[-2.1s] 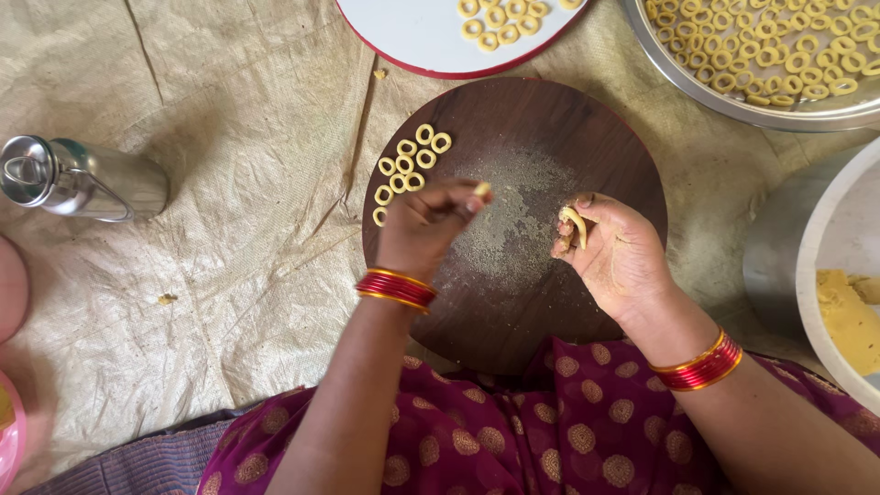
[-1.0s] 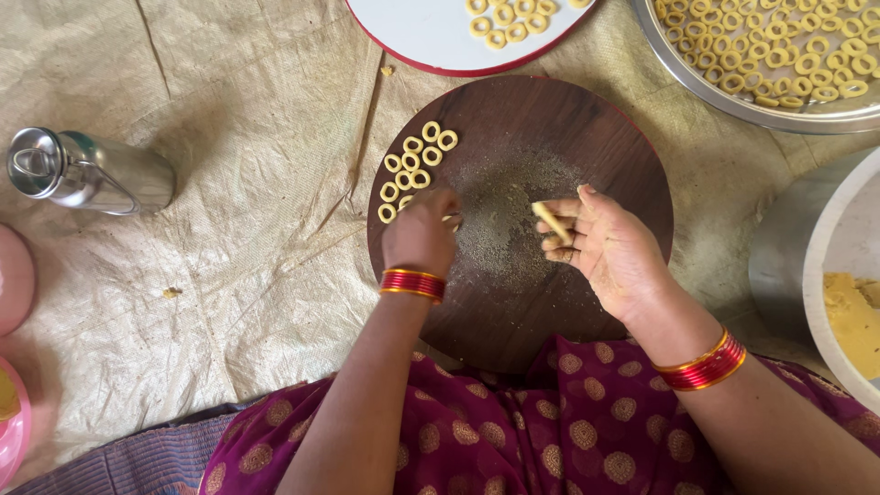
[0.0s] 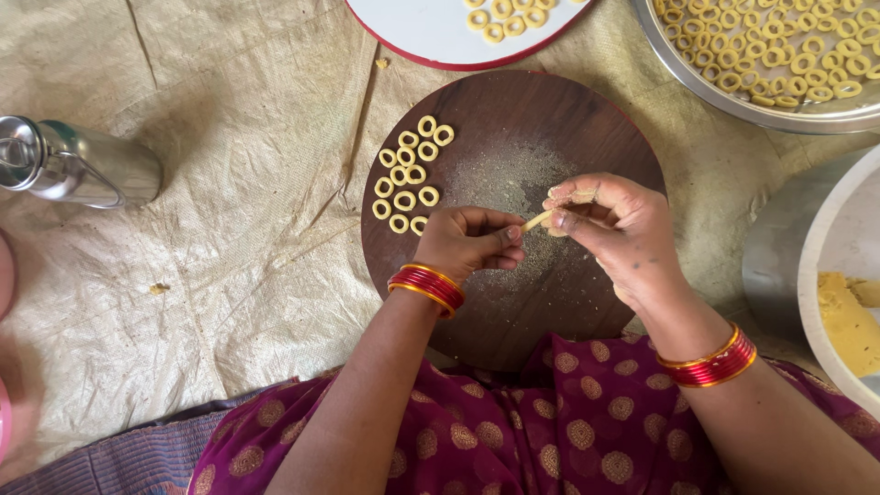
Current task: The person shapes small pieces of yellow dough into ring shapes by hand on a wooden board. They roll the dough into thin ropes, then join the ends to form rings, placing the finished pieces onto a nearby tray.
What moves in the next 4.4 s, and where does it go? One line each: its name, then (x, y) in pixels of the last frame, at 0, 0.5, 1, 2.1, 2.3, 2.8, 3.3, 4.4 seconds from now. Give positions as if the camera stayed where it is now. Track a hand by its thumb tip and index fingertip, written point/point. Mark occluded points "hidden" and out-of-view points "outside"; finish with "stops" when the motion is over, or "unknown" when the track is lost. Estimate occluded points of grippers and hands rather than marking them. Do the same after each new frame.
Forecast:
yellow dough rope shaped into a ring: (538, 220) (543, 218) (528, 203) (529, 214) (536, 219) stops
left hand: (514, 228)/(518, 224) (521, 235)/(531, 239) (517, 213)/(523, 201) (519, 220)/(524, 218) (520, 221)/(527, 219) (531, 234)/(528, 228) (526, 233)/(525, 227) (525, 219)/(521, 220)
right hand: (557, 217)/(559, 195) (566, 209)/(567, 189) (547, 220)/(561, 191) (562, 213)/(556, 190) (553, 220)/(542, 200) stops

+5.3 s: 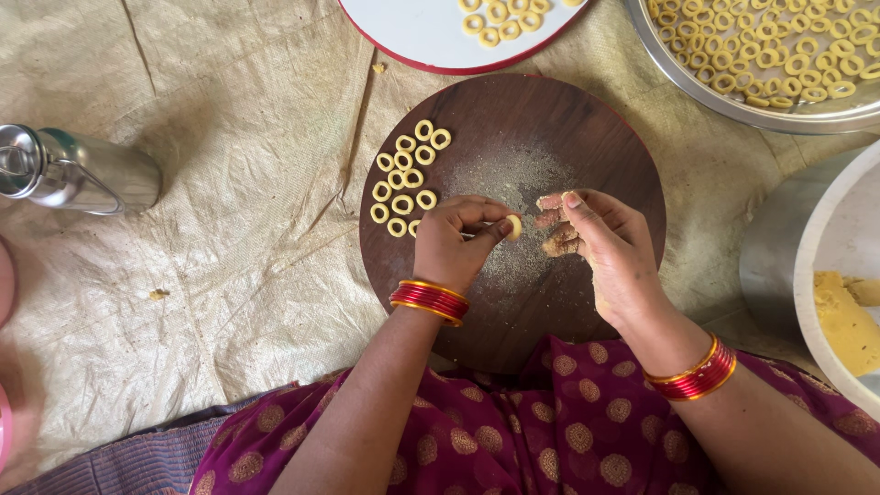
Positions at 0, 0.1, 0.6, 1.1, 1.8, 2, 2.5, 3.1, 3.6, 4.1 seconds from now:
yellow dough ring: (440, 223) (440, 223) (440, 223) (440, 223) (440, 223) (440, 223) (440, 223) (440, 223) (438, 218) (452, 136)
yellow dough rope shaped into a ring: (512, 226) (519, 222) (522, 222) (518, 227) (425, 174) (448, 150) hidden hidden hidden hidden
left hand: (514, 225)/(513, 213) (520, 230)/(513, 217) (514, 229)/(516, 224) (510, 226)/(514, 225) (431, 183)/(424, 179) (451, 154)/(447, 145) (438, 128)/(439, 123) (421, 132)/(437, 120) (443, 223)/(449, 210) (443, 141)/(446, 140)

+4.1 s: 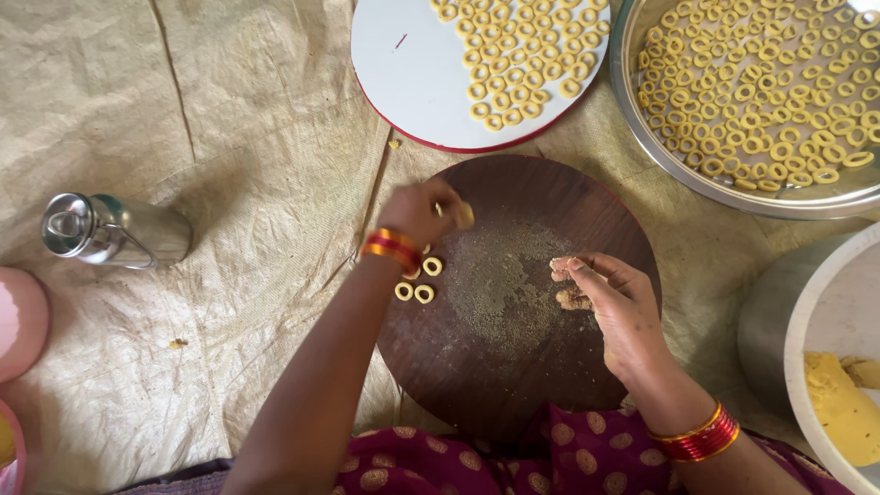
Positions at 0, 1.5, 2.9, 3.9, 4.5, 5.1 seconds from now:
yellow dough ring: (465, 214) (465, 185) stops
yellow dough ring: (432, 265) (432, 265) (436, 268) (475, 170) (482, 171) (482, 171)
left hand: (456, 217)/(459, 215) (437, 172)/(438, 173) (435, 261)/(438, 266) (467, 165)/(464, 165) (471, 164)/(477, 151) (425, 303)/(425, 291)

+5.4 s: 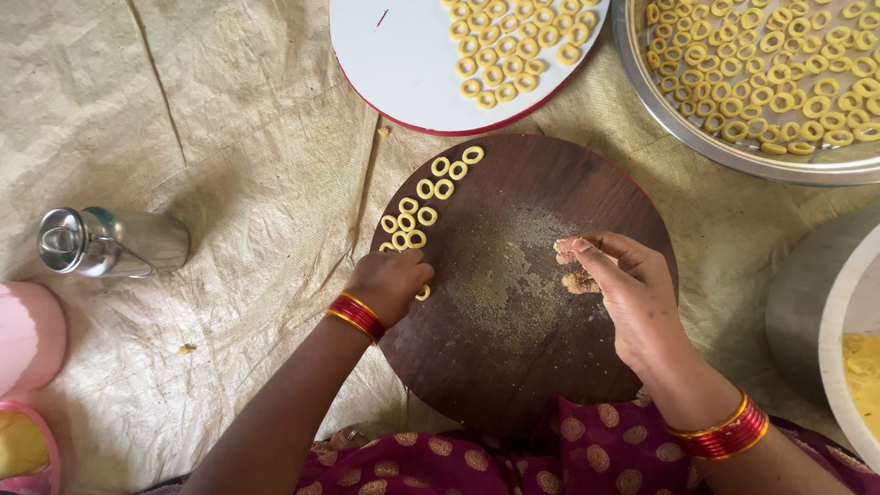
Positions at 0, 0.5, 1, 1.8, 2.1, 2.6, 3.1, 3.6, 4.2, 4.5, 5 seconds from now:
yellow dough ring: (422, 292) (472, 175) stops
yellow dough ring: (415, 239) hidden hidden (415, 240) (445, 195) stops
yellow dough ring: (408, 264) (408, 264) (408, 264) (408, 264) (408, 264) (408, 264) (413, 264) (494, 167) stops
left hand: (418, 275)/(420, 280) (466, 170)/(463, 168) (425, 230)/(429, 227) (403, 243)/(398, 246) (449, 207)/(445, 206) (415, 236)/(417, 238) (407, 268)/(408, 259) (484, 159)/(485, 160) (394, 289)/(406, 291) (416, 258)/(426, 260) (402, 275)/(405, 282)
right hand: (578, 244)/(562, 248) (581, 237)/(563, 242) (580, 237)/(564, 241) (579, 239)/(563, 241) (578, 238)/(563, 243) (581, 238)/(566, 244) (583, 239)/(569, 242) (597, 230)/(580, 234) (598, 237)/(582, 240) (603, 236)/(586, 237) (610, 229)/(591, 234)

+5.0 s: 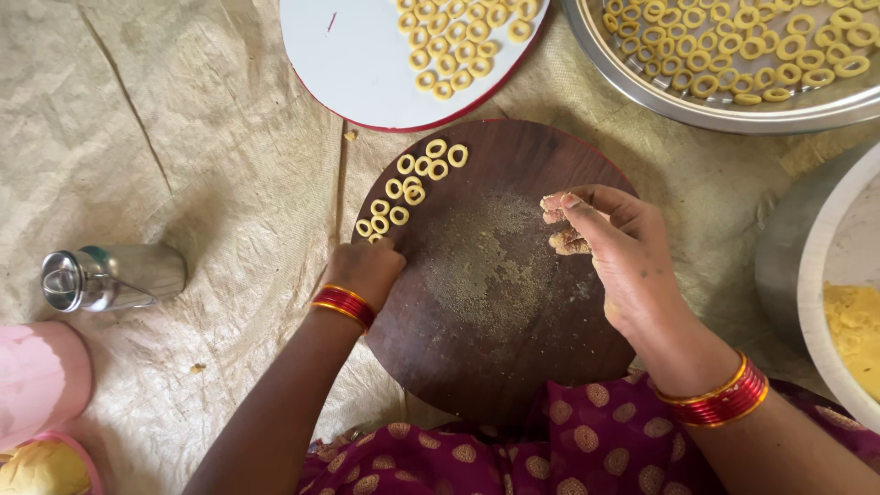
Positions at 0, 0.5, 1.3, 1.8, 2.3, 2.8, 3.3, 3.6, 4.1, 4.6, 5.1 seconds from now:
yellow dough ring: hidden hidden hidden hidden (446, 182) (469, 126) (462, 126) stops
yellow dough ring: hidden hidden hidden hidden hidden hidden hidden hidden (363, 262) (399, 241) (490, 161)
left hand: (383, 268)/(387, 274) (375, 277)/(381, 285) (389, 260)/(398, 262) (382, 277)/(396, 279) (442, 175)/(437, 177) (465, 116)/(461, 120) (419, 161)/(412, 140) (313, 263)/(306, 237) (366, 263)/(350, 247) (396, 244)/(395, 235) (440, 221)/(432, 206)
right hand: (566, 200)/(550, 206) (563, 200)/(549, 208) (549, 211)/(537, 215) (546, 211)/(533, 219) (544, 207)/(531, 213) (542, 206)/(528, 212) (535, 222)/(524, 226) (510, 256)/(505, 246) (489, 273)/(480, 260) (477, 267)/(473, 244) (492, 169)/(492, 152)

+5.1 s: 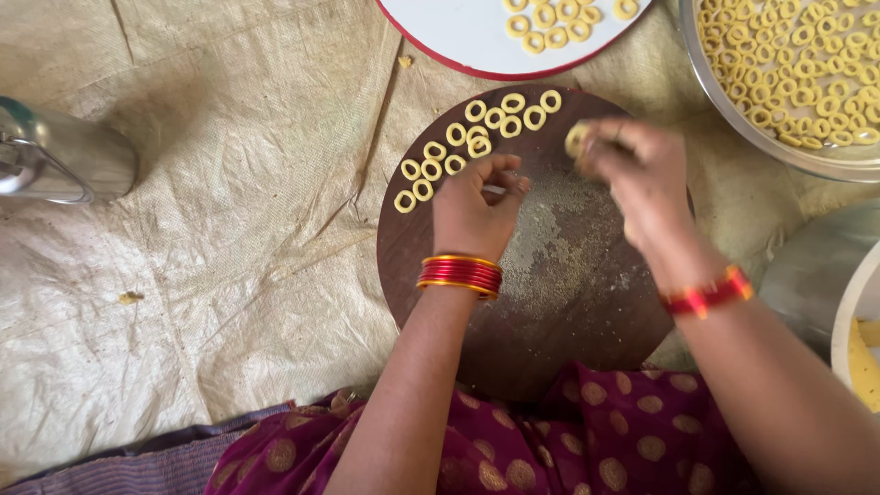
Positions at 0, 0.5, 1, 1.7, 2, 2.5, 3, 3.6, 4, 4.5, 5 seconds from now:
yellow dough ring: (579, 139) (577, 108) (592, 103) stops
yellow dough ring: (404, 201) (408, 200) (411, 199) (540, 138) (563, 120) (573, 121) stops
left hand: (527, 184)/(516, 167) (413, 156)/(405, 145) (402, 203)/(399, 197) (435, 175)/(429, 178) (429, 174)/(424, 182) (406, 200)/(394, 216) (402, 232)/(393, 232) (397, 201)/(392, 207) (392, 198)/(376, 205) (562, 236)/(521, 177) (642, 337)/(617, 277)
right hand: (583, 147)/(584, 131) (590, 101)/(588, 98) (609, 106)/(626, 89) (538, 129)/(529, 124) (569, 115)/(583, 110) (622, 109)/(629, 90) (599, 121)/(606, 79) (647, 120)/(695, 60) (640, 118)/(691, 57) outside (845, 324)/(864, 317)

